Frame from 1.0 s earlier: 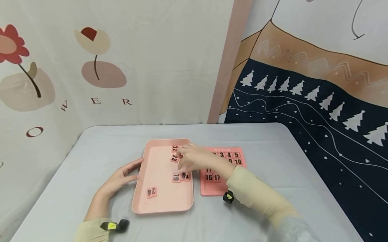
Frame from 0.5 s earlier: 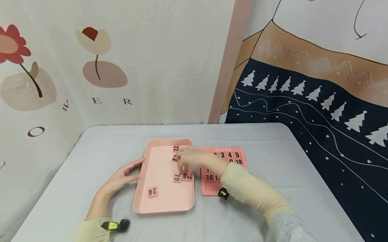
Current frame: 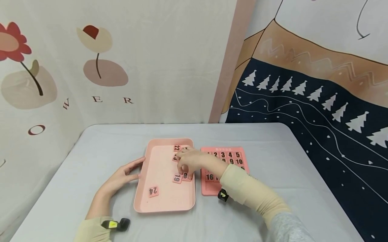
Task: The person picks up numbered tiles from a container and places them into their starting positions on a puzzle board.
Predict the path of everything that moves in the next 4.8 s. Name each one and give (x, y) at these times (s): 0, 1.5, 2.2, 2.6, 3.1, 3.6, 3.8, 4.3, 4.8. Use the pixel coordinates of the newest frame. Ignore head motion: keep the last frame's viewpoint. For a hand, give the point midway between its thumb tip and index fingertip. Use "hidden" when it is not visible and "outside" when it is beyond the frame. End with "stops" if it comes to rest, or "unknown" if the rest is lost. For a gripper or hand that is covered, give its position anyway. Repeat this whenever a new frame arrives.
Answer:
pink number tile 18: (187, 176) (186, 174) (208, 169) (223, 172) (230, 176) (229, 177) stops
right hand: (180, 178) (179, 178) (202, 172) (217, 175) (224, 179) stops

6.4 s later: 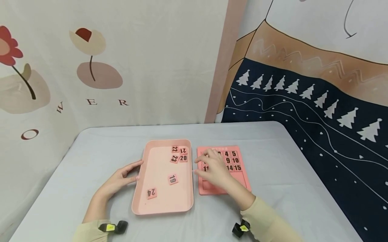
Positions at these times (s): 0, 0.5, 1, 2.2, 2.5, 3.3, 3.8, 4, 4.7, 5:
pink number tile 19: (173, 179) (173, 179) (173, 179) (178, 178) (190, 175) (225, 174) (232, 176) stops
right hand: (188, 167) (169, 180) (168, 184) (173, 181) (185, 178) (222, 175) (228, 178) (227, 177) (221, 173) (204, 164)

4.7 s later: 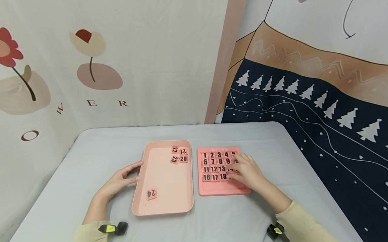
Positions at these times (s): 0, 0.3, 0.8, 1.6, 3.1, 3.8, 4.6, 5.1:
pink number tile 20: (183, 159) (183, 159) (183, 159) (183, 160) (183, 157) (205, 162) (231, 172) (241, 176)
right hand: (221, 174) (204, 165) (179, 159) (177, 161) (177, 159) (199, 164) (226, 174) (234, 178)

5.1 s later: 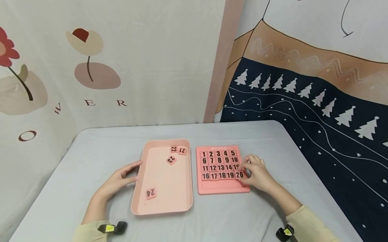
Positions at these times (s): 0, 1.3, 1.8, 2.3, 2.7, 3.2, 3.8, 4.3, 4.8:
right hand: (233, 177) (210, 171) (178, 179) (156, 190) (158, 177) (172, 151) (175, 151) (176, 153) (175, 150)

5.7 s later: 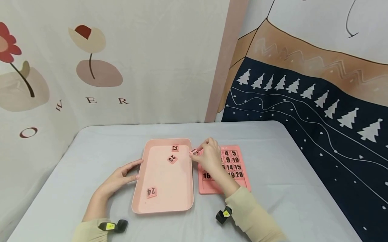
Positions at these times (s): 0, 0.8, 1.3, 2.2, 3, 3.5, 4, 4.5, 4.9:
pink number tile 21: (195, 152) (209, 169) (211, 176) (210, 179) (208, 183) stops
right hand: (188, 155) (203, 172) (204, 181) (202, 183) (202, 182) (205, 184) stops

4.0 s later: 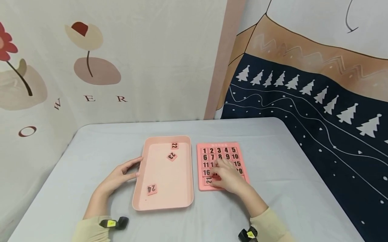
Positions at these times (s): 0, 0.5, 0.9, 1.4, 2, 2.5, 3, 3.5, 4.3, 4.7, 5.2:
right hand: (206, 182) (204, 183) (204, 183) (204, 183) (202, 180) (203, 182) (201, 183) (203, 183) (199, 177) (186, 160) (171, 147)

